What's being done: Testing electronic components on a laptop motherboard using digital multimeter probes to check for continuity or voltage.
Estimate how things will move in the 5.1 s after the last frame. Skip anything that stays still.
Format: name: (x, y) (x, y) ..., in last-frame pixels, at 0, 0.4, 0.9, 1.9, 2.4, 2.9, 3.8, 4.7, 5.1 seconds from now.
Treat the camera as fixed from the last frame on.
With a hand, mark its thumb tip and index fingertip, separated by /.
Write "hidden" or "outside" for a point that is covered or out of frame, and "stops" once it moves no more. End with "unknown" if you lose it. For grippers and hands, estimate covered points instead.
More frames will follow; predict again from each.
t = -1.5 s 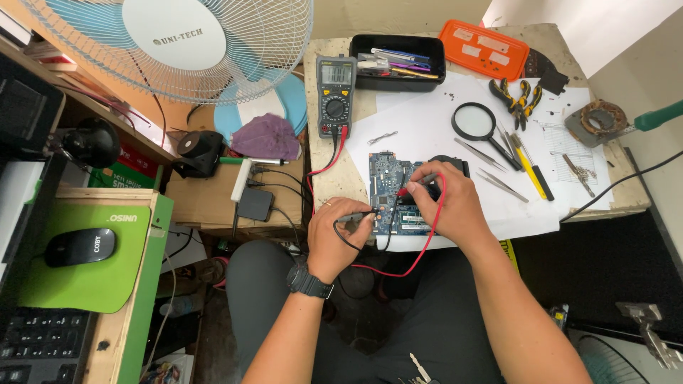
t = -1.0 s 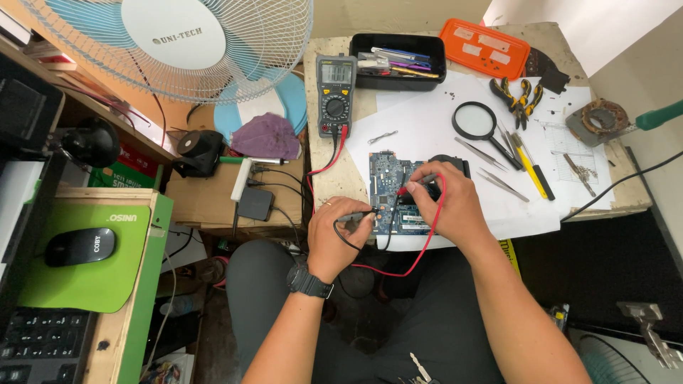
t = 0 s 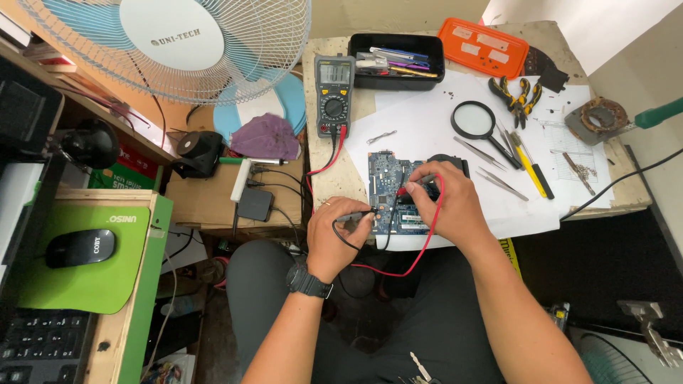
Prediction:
red multimeter probe: (419, 183) (419, 184) (411, 199) (412, 198) (411, 197) (412, 199) (411, 200) (413, 200) (402, 213)
right hand: (409, 186)/(410, 180) (409, 186)/(409, 181) (399, 198)/(396, 196) (402, 198)/(401, 195) (403, 199)/(402, 196) (403, 201)/(402, 197) (403, 200)/(399, 198) (405, 200)/(404, 197) (393, 207)/(388, 204)

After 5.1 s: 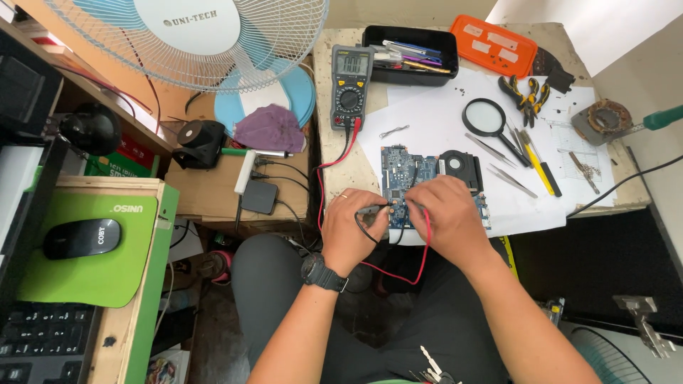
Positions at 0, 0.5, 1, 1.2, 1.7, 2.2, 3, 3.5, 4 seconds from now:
red multimeter probe: (419, 208) (426, 192) (431, 183) (431, 184) (433, 186) (433, 185) (432, 184) (469, 183) (529, 232)
right hand: (410, 202)/(405, 199) (416, 190)/(413, 189) (423, 183)/(422, 182) (421, 183)/(421, 182) (423, 186)/(423, 184) (423, 185)/(423, 185) (422, 184)/(421, 183) (460, 182)/(457, 180) (522, 227)/(526, 225)

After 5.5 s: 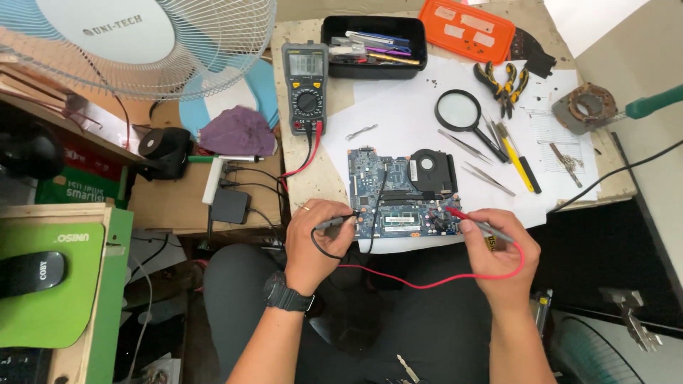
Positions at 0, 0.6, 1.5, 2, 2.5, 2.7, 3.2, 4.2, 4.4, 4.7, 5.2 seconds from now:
red multimeter probe: (478, 224) (403, 265) (414, 247) (436, 243) (452, 237) (444, 232) (440, 232) (466, 159) (457, 144) (429, 134) (410, 132)
black multimeter probe: (335, 221) (334, 222) (335, 223) (323, 210) (321, 150) (322, 151) (323, 151) stops
left hand: (351, 220)/(351, 214) (348, 221)/(350, 217) (349, 221)/(350, 218) (343, 209)/(346, 206) (337, 151)/(336, 147) (335, 149)/(336, 145) (337, 149)/(337, 145) (340, 152)/(340, 149) stops
right hand: (465, 219)/(470, 217) (390, 266)/(391, 257) (403, 249)/(404, 239) (426, 242)/(427, 235) (441, 238)/(443, 228) (434, 233)/(435, 222) (429, 233)/(430, 223) (459, 157)/(461, 151) (449, 146)/(451, 139) (417, 139)/(415, 132) (401, 137)/(401, 136)

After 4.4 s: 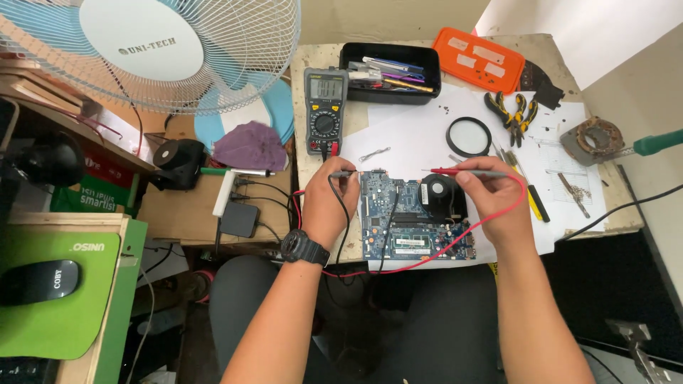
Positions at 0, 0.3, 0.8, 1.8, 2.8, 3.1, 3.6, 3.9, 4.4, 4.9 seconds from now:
red multimeter probe: (470, 173) (442, 161) (423, 158) (423, 157) (423, 157) (425, 158) (422, 158) (418, 163) (415, 176) (417, 179)
right hand: (462, 174)/(464, 167) (430, 166)/(429, 158) (414, 162)/(414, 161) (413, 162)/(412, 161) (414, 163)/(413, 161) (414, 163)/(413, 162) (414, 165)/(414, 162) (409, 167)/(408, 164) (402, 178)/(398, 175) (402, 184)/(397, 180)

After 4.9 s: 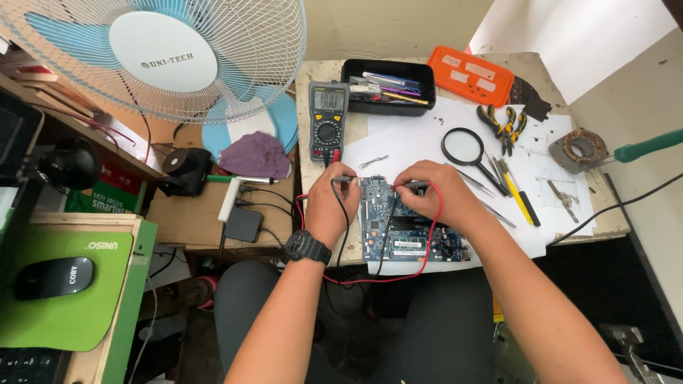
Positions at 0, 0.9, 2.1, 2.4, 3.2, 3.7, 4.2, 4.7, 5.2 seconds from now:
red multimeter probe: (412, 185) (407, 173) (406, 172) (407, 171) (407, 163) stops
right hand: (398, 189)/(394, 186) (395, 181)/(394, 176) (393, 179)/(391, 174) (394, 178)/(391, 172) (397, 169)/(396, 164) stops

